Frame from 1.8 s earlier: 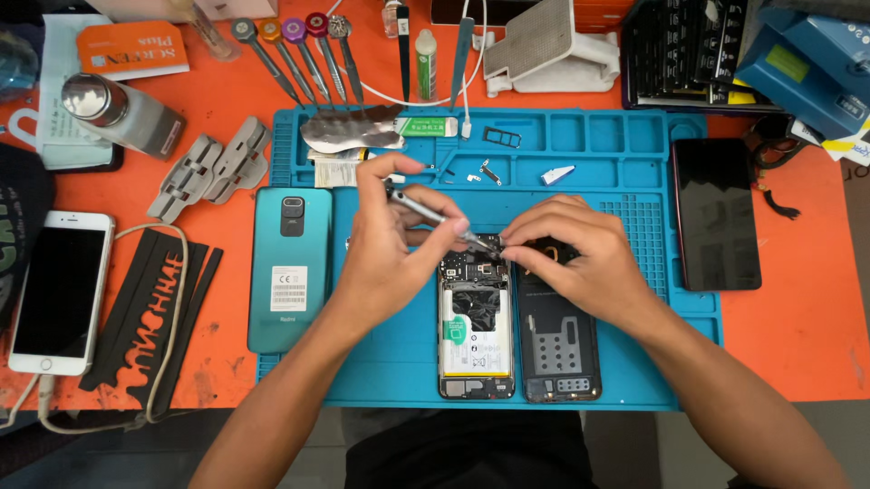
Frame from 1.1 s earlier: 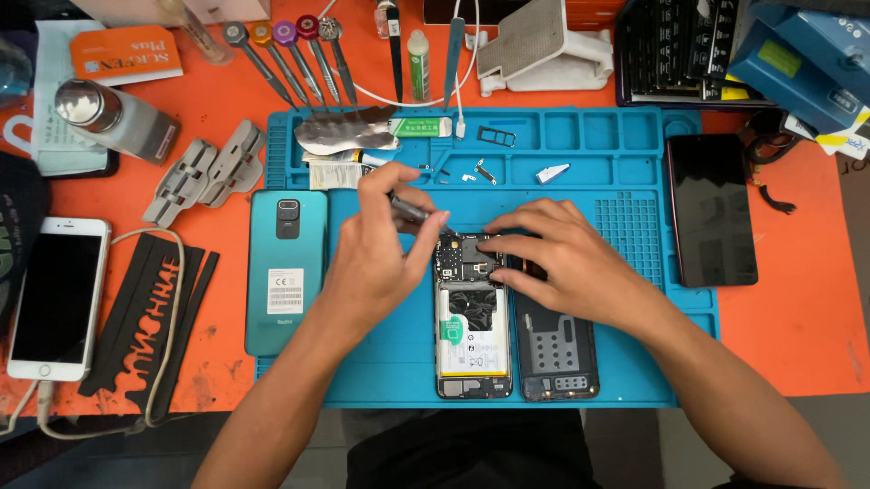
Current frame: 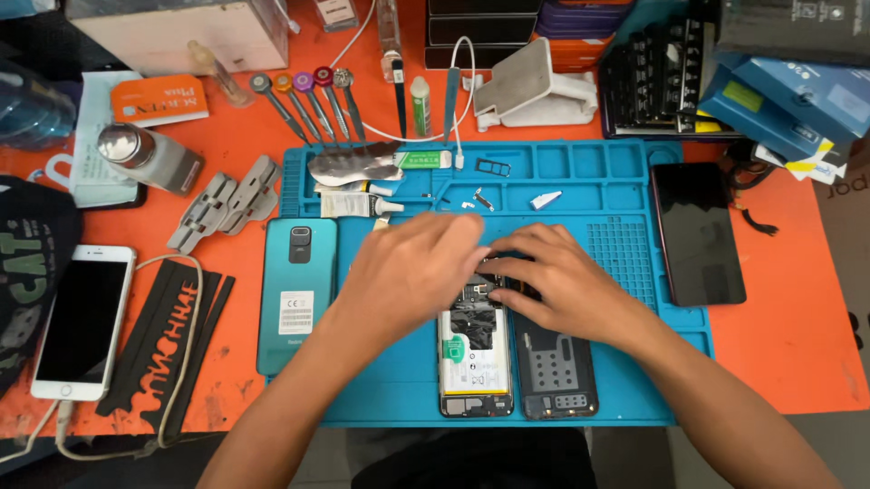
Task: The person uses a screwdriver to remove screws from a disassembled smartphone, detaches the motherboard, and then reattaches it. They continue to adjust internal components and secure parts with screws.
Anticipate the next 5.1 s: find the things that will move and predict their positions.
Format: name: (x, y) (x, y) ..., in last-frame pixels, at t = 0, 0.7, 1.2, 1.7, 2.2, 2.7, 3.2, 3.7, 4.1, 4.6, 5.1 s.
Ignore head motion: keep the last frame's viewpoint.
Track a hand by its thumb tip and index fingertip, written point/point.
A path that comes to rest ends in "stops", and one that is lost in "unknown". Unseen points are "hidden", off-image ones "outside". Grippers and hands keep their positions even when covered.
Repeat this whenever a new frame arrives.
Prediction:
silver precision screwdriver: hidden hidden hidden (415, 223) (420, 225) (422, 225) (424, 226) (426, 227) (424, 227) (429, 229) (438, 239)
left hand: (481, 238)/(473, 244) (456, 231)/(472, 219) (465, 246)/(461, 218) (445, 221)/(421, 197) (448, 223)/(428, 198) (455, 255)/(494, 231) (460, 235)/(463, 231) (442, 232)/(442, 201) (440, 233)/(442, 201) (441, 234)/(446, 206) (446, 243)/(457, 226)

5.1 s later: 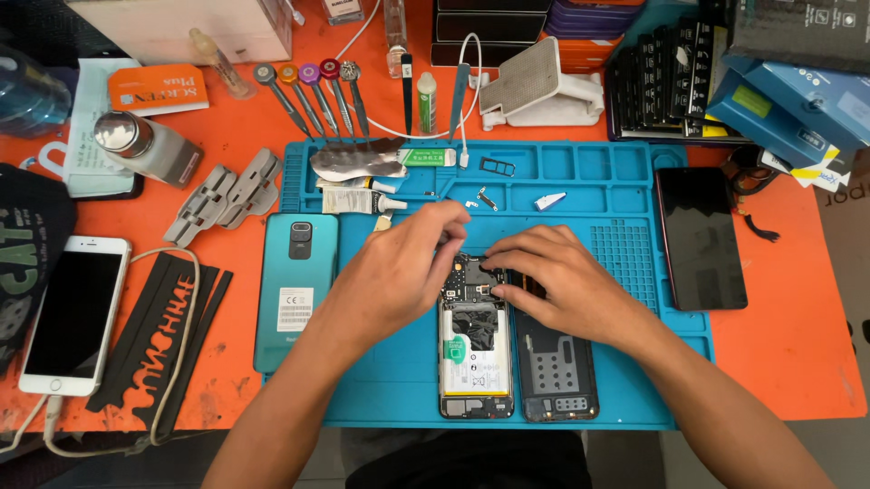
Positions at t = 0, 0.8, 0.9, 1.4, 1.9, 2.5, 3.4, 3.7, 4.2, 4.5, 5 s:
silver precision screwdriver: (444, 238) (449, 243) (451, 243) (449, 246) (458, 252) (445, 239) (428, 221) (423, 224) (412, 209) (414, 213) (429, 223)
white glue tube: (356, 201) (356, 201) (356, 201) (356, 201) (356, 201) (356, 201) (356, 201) (345, 214) (335, 218) (335, 216) (351, 214)
small metal phone bracket: hidden hidden hidden hidden hidden hidden hidden (467, 263) (458, 245) stops
left hand: (452, 243)/(464, 225) (456, 247)/(471, 227) (455, 249)/(475, 229) (450, 252)/(475, 229) (449, 251)/(479, 227) (464, 235)/(489, 211) (439, 215)/(413, 166) (437, 223)/(414, 186) (430, 213)/(400, 157) (435, 223)/(415, 171) (452, 232)/(440, 180)
right hand: (495, 289)/(485, 268) (495, 289)/(486, 268) (495, 289)/(486, 268) (495, 290)/(486, 269) (494, 290)/(485, 269) (495, 290)/(488, 269) (499, 286)/(486, 255) (501, 287)/(486, 255) (499, 288)/(484, 258) (498, 288)/(483, 262) (505, 263)/(499, 239)

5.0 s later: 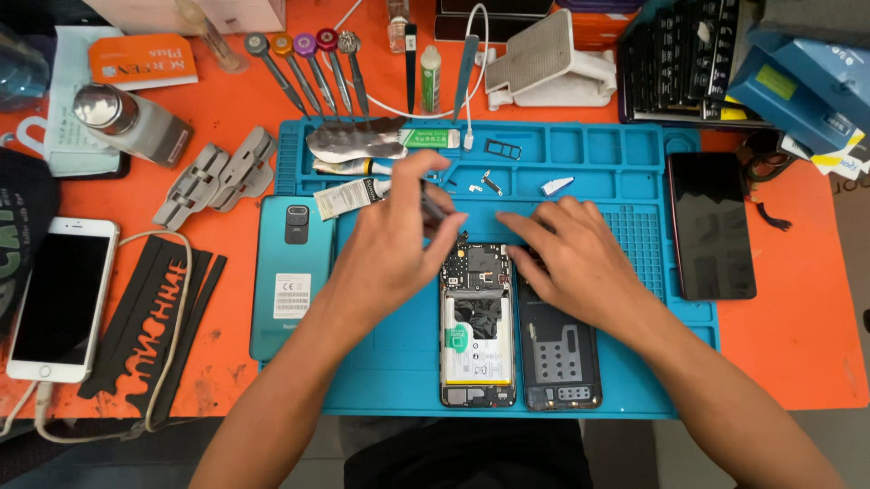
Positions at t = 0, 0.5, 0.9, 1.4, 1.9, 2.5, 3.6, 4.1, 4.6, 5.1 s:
silver precision screwdriver: (432, 208) hidden hidden hidden (439, 209) (455, 217) hidden hidden hidden hidden
small metal phone bracket: (464, 236) hidden hidden hidden (490, 258) (501, 254) hidden hidden hidden hidden
left hand: (457, 218)/(445, 163) (471, 232)/(498, 213) (457, 241)/(508, 210) (472, 223)/(484, 204) (469, 208)/(432, 173) (492, 230)/(460, 191) (465, 277)/(493, 263) (462, 244)/(442, 234) (464, 238)/(446, 227) (463, 243)/(447, 211)
right hand: (510, 250)/(504, 225) (563, 236)/(539, 231) (594, 228)/(567, 222) (512, 269)/(494, 248) (499, 272)/(490, 242) (501, 275)/(517, 257) (501, 289)/(493, 256) (498, 289)/(486, 257) stops

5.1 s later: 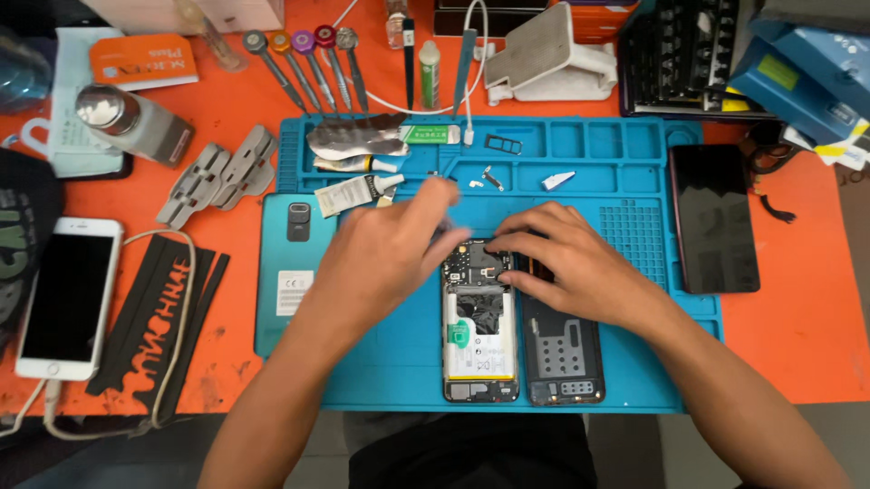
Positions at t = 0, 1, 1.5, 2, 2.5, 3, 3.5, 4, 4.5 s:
silver precision screwdriver: hidden (432, 214) (458, 222) (460, 222) hidden hidden hidden hidden hidden
left hand: (465, 238)/(448, 206) (467, 214)/(427, 186) (490, 233)/(460, 192) (486, 226)/(472, 191) (514, 233)/(539, 214) (531, 216)/(506, 215) (509, 241)/(545, 228) (504, 231)/(522, 194) (506, 226)/(506, 205)
right hand: (501, 279)/(487, 250) (493, 277)/(486, 254) (510, 258)/(532, 275) (518, 272)/(515, 238) (516, 285)/(513, 238) (513, 290)/(512, 241) (516, 286)/(511, 242) (517, 280)/(513, 242) (517, 278)/(513, 242)

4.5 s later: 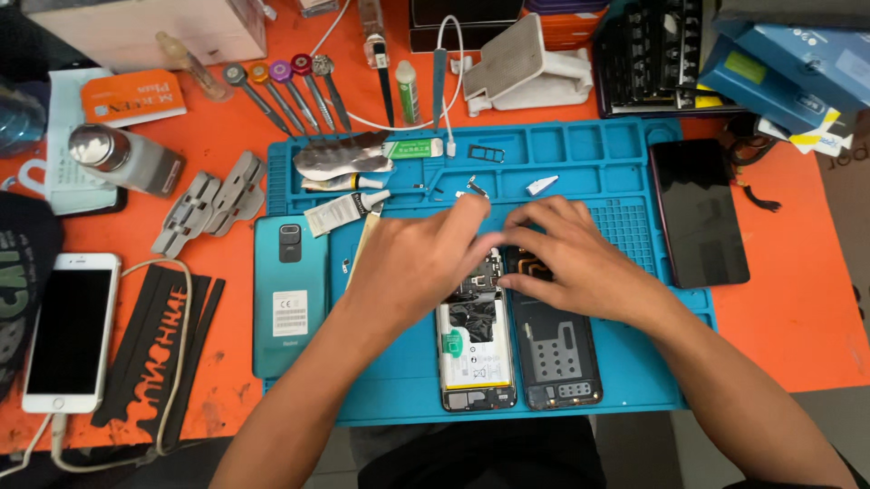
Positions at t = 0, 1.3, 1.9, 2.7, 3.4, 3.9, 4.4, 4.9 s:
silver precision screwdriver: hidden (471, 230) (451, 212) (454, 216) (483, 241) (482, 240) hidden hidden
left hand: (486, 234)/(484, 214) (484, 244)/(485, 199) (490, 225)/(452, 176) (494, 227)/(455, 180) (504, 245)/(496, 207) (500, 245)/(494, 206) (502, 249)/(500, 217) (502, 237)/(512, 218)
right hand: (505, 283)/(500, 248) (503, 282)/(495, 247) (500, 270)/(500, 253) (503, 269)/(508, 252) (514, 266)/(503, 252) stops

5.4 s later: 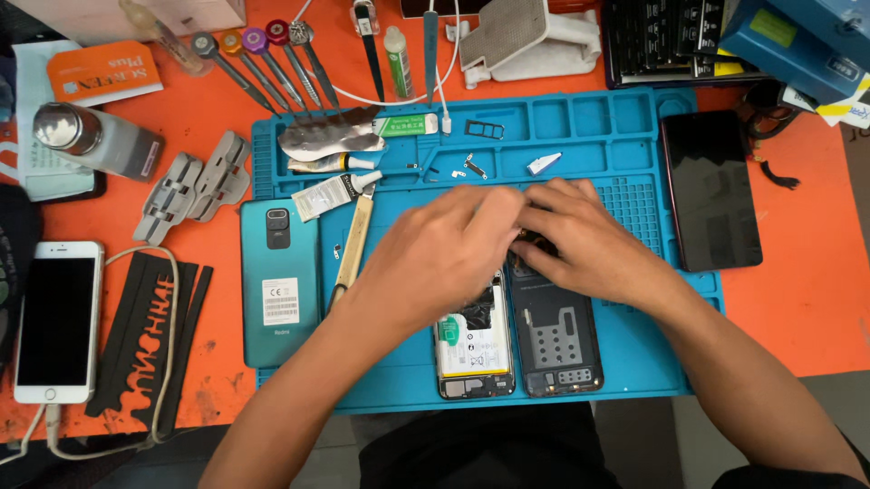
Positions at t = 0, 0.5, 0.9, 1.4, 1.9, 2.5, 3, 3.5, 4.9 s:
silver precision screwdriver: hidden hidden hidden hidden hidden (452, 204) (451, 205) hidden (436, 191)
left hand: (501, 215)/(518, 215) (474, 250)/(501, 235) (510, 252)/(523, 224) (522, 223)/(474, 237) (471, 260)/(518, 222) (491, 214)/(463, 186) (488, 212)/(465, 182) (494, 246)/(506, 217) (465, 193)/(436, 156)
right hand: (521, 249)/(512, 240) (513, 248)/(509, 237) (512, 248)/(497, 229) (515, 248)/(500, 237) (512, 247)/(505, 234) (509, 248)/(498, 234) (512, 247)/(502, 238) (514, 247)/(500, 236) (509, 242)/(514, 230)

